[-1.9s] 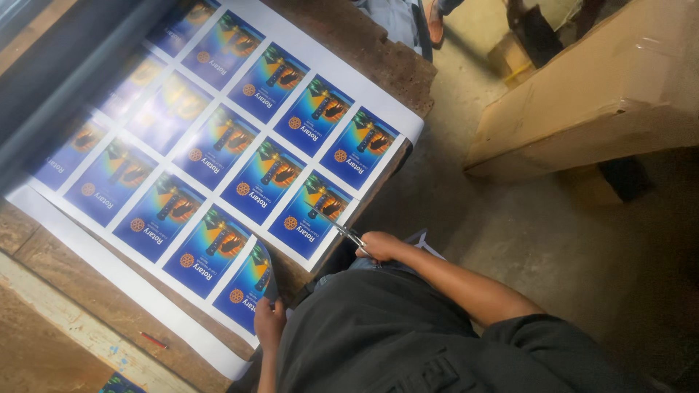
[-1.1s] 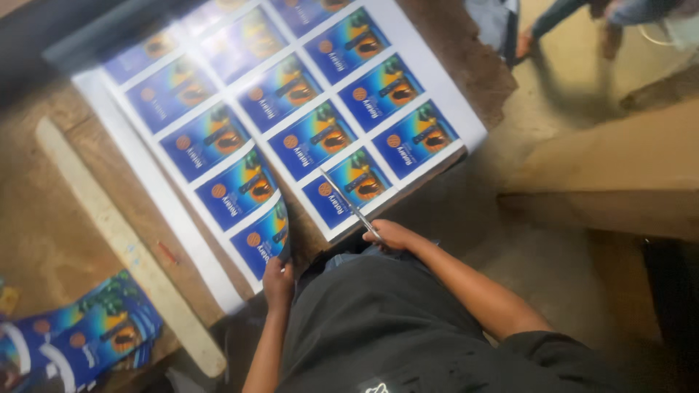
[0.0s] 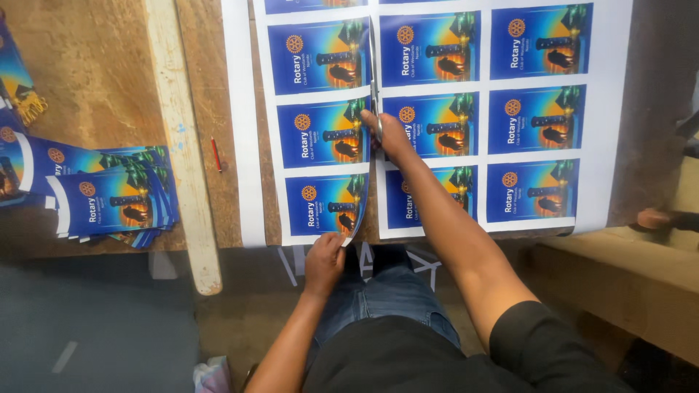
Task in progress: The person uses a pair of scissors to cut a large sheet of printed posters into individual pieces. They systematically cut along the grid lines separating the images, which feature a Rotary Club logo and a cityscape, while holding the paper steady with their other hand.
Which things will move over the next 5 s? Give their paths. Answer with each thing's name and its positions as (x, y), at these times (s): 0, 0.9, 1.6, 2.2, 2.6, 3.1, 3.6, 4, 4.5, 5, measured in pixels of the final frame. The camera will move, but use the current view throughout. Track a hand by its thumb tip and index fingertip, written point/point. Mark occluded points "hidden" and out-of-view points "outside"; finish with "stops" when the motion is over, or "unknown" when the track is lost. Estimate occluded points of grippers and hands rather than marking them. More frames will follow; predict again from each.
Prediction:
large metal scissors: (376, 93) (375, 87) (374, 86) (374, 80) (374, 64) (373, 54) (372, 43) (372, 29) (370, 8) outside
left hand: (341, 246)/(346, 240) (324, 137)/(309, 117) (322, 141)/(304, 118) (322, 143)/(304, 120) stops
right hand: (361, 108)/(371, 129) (358, 103)/(369, 121) (359, 108)/(372, 127) (358, 97)/(372, 116) (359, 78)/(371, 99) (361, 67)/(372, 89) (357, 62)/(371, 84) (358, 47)/(370, 69) (354, 26)/(368, 51) (354, 13)/(368, 37)

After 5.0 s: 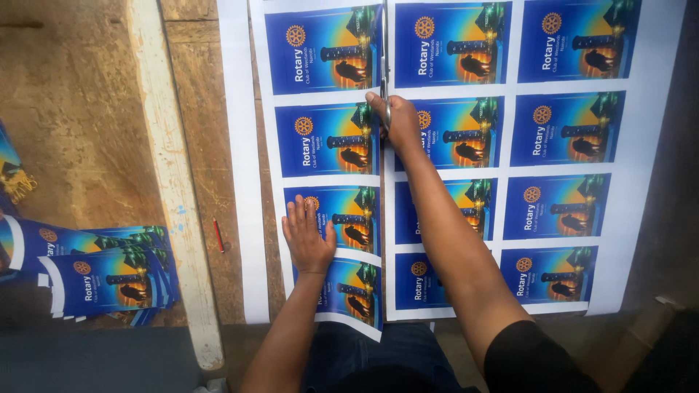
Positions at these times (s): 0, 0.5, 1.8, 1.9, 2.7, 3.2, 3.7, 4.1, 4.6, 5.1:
large metal scissors: (384, 74) (385, 61) (385, 33) (385, 34) (391, 141) (426, 313) (486, 342) (517, 345) (506, 333) (482, 296)
large printed Rotary poster sheet: (449, 133) (449, 132) (449, 133) (449, 134) (446, 135) (446, 133) (447, 133) (441, 159) (437, 170) (438, 184)
left hand: (329, 222)/(312, 199) (329, 222)/(312, 199) (329, 224)/(313, 201) (330, 224)/(312, 201) (327, 220)/(310, 198) (322, 214)/(309, 194) (397, 309)/(398, 306) (440, 291)/(442, 286) (443, 288)/(432, 280) (446, 298)/(438, 291)
right hand: (368, 92)/(381, 113) (368, 78)/(378, 101) (366, 47)/(380, 73) (367, 49)/(379, 73) (377, 170)/(386, 186) (422, 347)/(428, 354) (477, 379)/(473, 376) (516, 380)/(508, 377) (505, 366)/(501, 364) (468, 321)/(471, 326)

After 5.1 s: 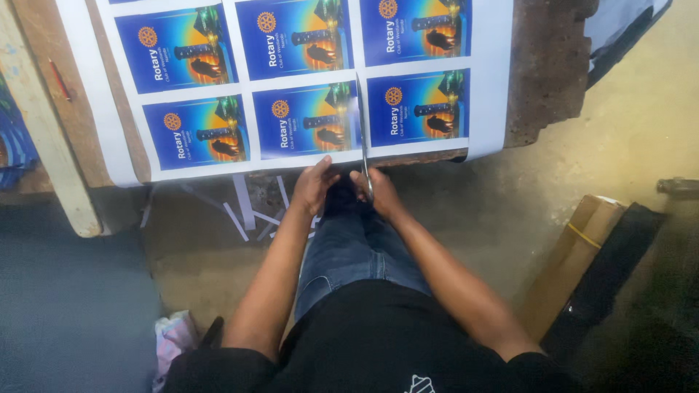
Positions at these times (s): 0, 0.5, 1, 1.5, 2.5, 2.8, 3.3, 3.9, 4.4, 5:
large metal scissors: (365, 147) (363, 132) (364, 134) (361, 119) (358, 96) (357, 83) (359, 74) (356, 67) (356, 68) (354, 52)
large printed Rotary poster sheet: (293, 11) (290, 5) (290, 9) (290, 7) outside (288, 1) outside outside outside outside
left hand: (330, 154)/(332, 158) (333, 158)/(340, 164) (333, 159)/(341, 166) (333, 158)/(341, 167) (331, 158)/(340, 167) (332, 159)/(340, 170) (331, 156)/(340, 167) (336, 163)/(348, 180) (292, 52)/(271, 31) (305, 62)/(274, 38)
right hand: (350, 172)/(358, 183) (343, 160)/(355, 178) (344, 162)/(358, 178) (343, 140)/(356, 157) (335, 124)/(356, 144) (333, 104)/(352, 128) (332, 104)/(355, 126) (338, 94)/(356, 111) (340, 95)/(356, 114) (331, 78)/(348, 99)

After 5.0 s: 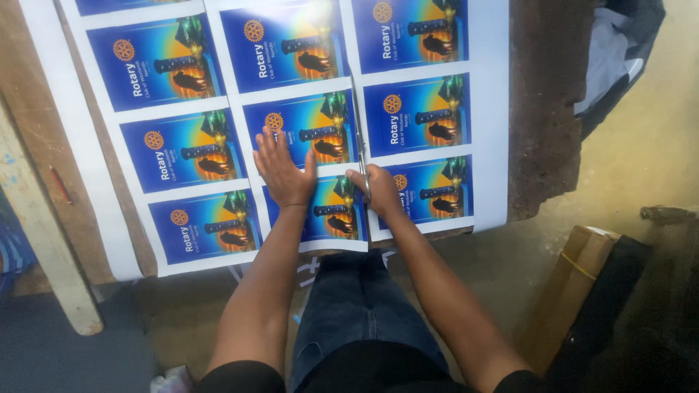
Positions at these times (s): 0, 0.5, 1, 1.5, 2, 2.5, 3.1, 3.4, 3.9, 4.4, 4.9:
large metal scissors: (360, 144) (360, 141) (357, 125) (357, 120) (355, 108) (352, 87) (351, 80) (350, 70) (350, 61) (348, 51) (346, 36)
right hand: (340, 171)/(356, 186) (340, 168)/(357, 185) (339, 150)/(352, 168) (342, 149)/(355, 166) (339, 137)/(355, 155) (334, 112)/(350, 133) (333, 108)/(352, 129) (333, 98)/(352, 121) (331, 88)/(348, 110) (328, 76)/(345, 99) (331, 62)/(346, 84)

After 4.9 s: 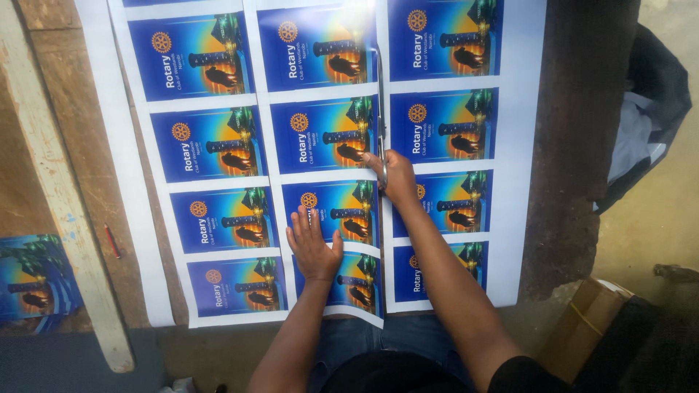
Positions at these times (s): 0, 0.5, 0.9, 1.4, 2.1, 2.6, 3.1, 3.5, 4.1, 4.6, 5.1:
large metal scissors: (381, 129) (381, 109) (381, 94) (380, 83) (380, 61) (378, 46) (377, 32) (379, 23) (379, 34) (393, 239) (434, 333)
right hand: (365, 152)/(377, 169) (364, 129)/(377, 151) (364, 117)/(376, 137) (363, 106)/(375, 127) (362, 81)/(373, 102) (361, 73)/(374, 95) (360, 55)/(374, 78) (360, 43)/(371, 67) (362, 52)/(372, 73) (377, 269)/(390, 280) (429, 368)/(437, 370)

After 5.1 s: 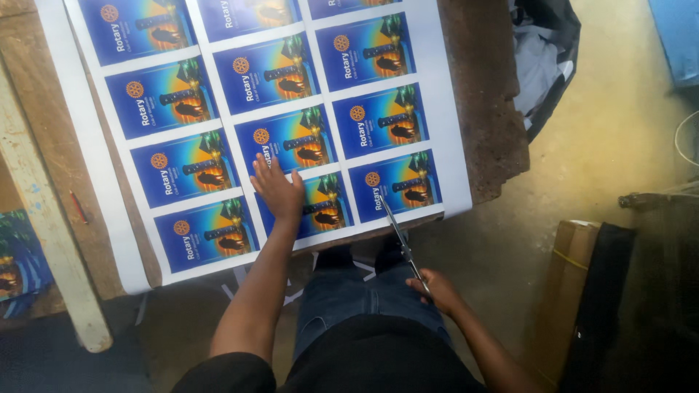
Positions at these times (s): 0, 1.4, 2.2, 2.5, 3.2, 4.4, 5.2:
large metal scissors: (405, 249) (443, 242) (447, 198) (449, 194) (447, 194) (442, 169) (441, 148)
large printed Rotary poster sheet: (265, 73) (301, 135) (304, 138) (300, 141) (298, 140) (299, 131) (290, 123)
left hand: (294, 172)/(273, 157) (411, 211)/(404, 214) (420, 213)/(416, 216) (420, 214)/(418, 218) (417, 216)/(424, 222) stops
right hand: (406, 281)/(415, 284) (444, 277)/(443, 274) (437, 220)/(440, 228) (438, 215)/(440, 223) (436, 217)/(443, 226) (429, 188)/(438, 199) (425, 167)/(434, 182)

